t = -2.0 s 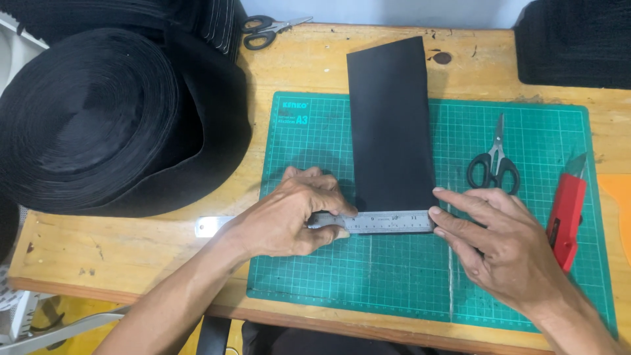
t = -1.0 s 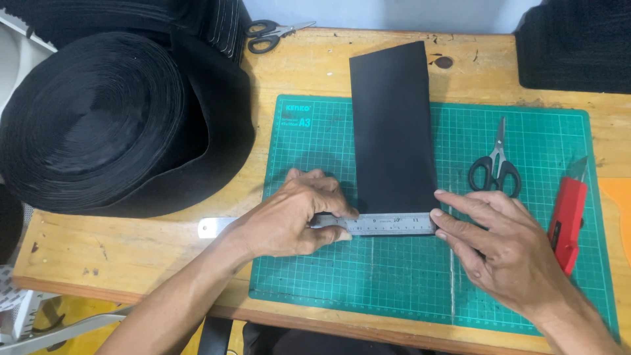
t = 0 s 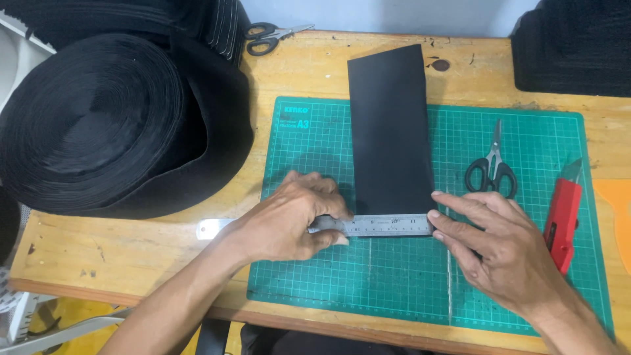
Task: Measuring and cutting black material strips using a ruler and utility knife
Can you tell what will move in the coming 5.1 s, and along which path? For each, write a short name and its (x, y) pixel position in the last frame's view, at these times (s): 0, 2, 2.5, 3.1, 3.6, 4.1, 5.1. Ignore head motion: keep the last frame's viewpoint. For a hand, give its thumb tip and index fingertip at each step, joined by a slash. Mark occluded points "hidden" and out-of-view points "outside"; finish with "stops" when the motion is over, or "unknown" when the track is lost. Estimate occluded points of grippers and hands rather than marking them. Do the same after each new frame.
steel ruler: (314, 227) (318, 226) (320, 224) stops
red utility knife: (563, 222) outside (562, 281) (509, 275) (495, 274) (471, 281) (474, 293)
left hand: (342, 244)/(347, 230) (403, 225)/(426, 226) (404, 226)/(424, 228) (409, 222)/(427, 225) stops
right hand: (438, 237)/(426, 216) (606, 230)/(608, 234) (508, 272)/(512, 241) (460, 261)/(469, 242) (446, 266)/(462, 242) (447, 274)/(453, 241) (442, 287)/(457, 257)

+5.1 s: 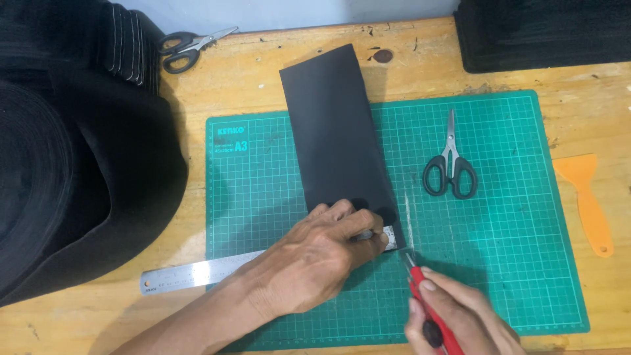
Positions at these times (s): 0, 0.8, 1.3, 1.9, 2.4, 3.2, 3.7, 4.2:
red utility knife: (440, 322) (439, 315) (434, 316) (476, 323) (519, 239) (539, 238) stops
right hand: (411, 306)/(422, 274) (407, 295)/(416, 261) (412, 290)/(414, 267) (444, 309)/(445, 263) (547, 235)/(509, 189) (421, 252)/(406, 239) (412, 238)/(412, 248) (423, 242)/(408, 245)

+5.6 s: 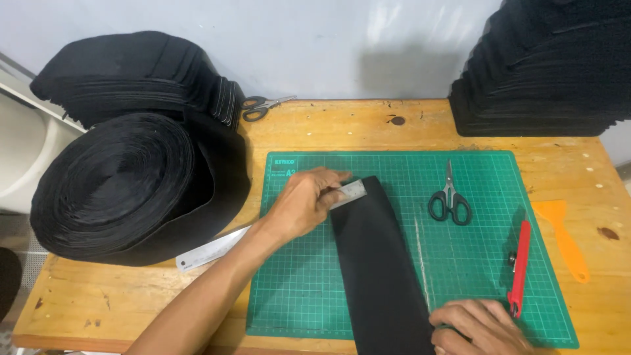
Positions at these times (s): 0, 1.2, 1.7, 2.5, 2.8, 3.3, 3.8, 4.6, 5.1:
steel ruler: (276, 225) (298, 211) (302, 213) (363, 204) (377, 192) (353, 194) (349, 185) (355, 186) (355, 184)
black material strip: (377, 276) (440, 251) stops
red utility knife: (520, 266) (520, 266) (520, 266) (520, 266) (520, 266) (520, 266) (520, 266) (522, 274) (509, 156)
black-handled scissors: (450, 193) (450, 193) (452, 189) (520, 161) (526, 152) stops
left hand: (338, 192)/(346, 191) (353, 201)/(353, 179) (347, 200)/(362, 178) (415, 186)/(429, 168) (431, 184)/(450, 169) (401, 194)/(420, 176) (403, 185)/(422, 170) (414, 187)/(424, 175) (382, 179)/(390, 172)
right hand: outside/(436, 343) (387, 231)/(381, 194) (398, 232)/(406, 207) (511, 180)/(516, 170) (448, 224)/(470, 196) (457, 212)/(456, 201) (455, 220)/(453, 205) (533, 271)/(511, 258) (504, 183)/(519, 179)

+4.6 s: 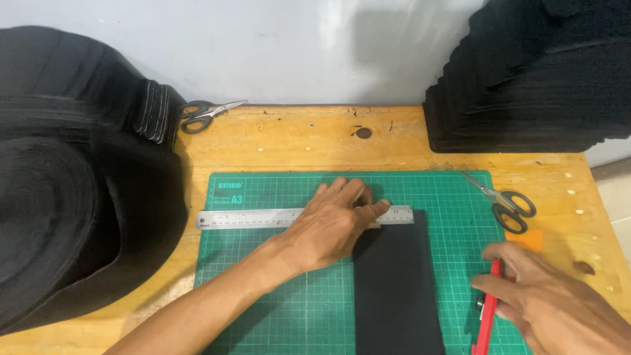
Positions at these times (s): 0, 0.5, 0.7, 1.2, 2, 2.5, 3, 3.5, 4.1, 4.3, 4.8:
red utility knife: (489, 306) (478, 196) (435, 191) (447, 178) stops
left hand: (372, 220)/(385, 204) (336, 212)/(347, 200) (336, 229)/(346, 210) (336, 226)/(347, 209) (341, 227)/(352, 209) stops
right hand: (501, 302)/(479, 284) (472, 223)/(489, 219) (437, 208)/(451, 203) (441, 210)/(459, 195) (415, 235)/(421, 218) (420, 237)/(421, 213) (419, 238)/(414, 206) (420, 240)/(414, 206) (419, 239)/(414, 210) (419, 239)/(414, 204) (419, 237)/(410, 212)

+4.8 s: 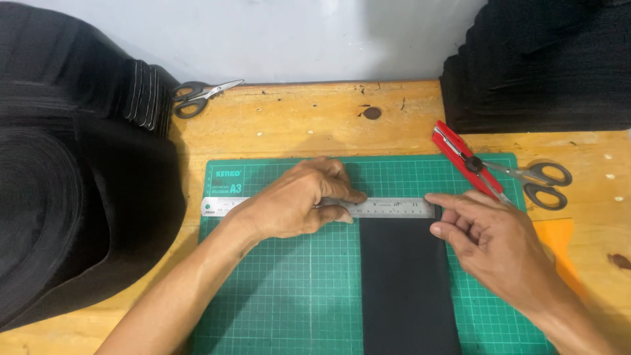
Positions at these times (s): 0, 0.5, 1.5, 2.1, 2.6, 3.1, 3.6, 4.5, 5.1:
left hand: (350, 222)/(363, 200) (349, 220)/(364, 203) (349, 220)/(363, 204) (348, 220)/(363, 203) (350, 220)/(364, 204) (349, 219)/(363, 203) (350, 219)/(364, 204) (350, 219)/(365, 203) (382, 226)/(413, 218)
right hand: (433, 229)/(424, 201) (433, 226)/(424, 203) (431, 222)/(424, 202) (433, 222)/(422, 203) (434, 221)/(425, 203) (434, 224)/(425, 202) (432, 227)/(426, 202) (436, 223)/(420, 214) (438, 225)/(421, 209)

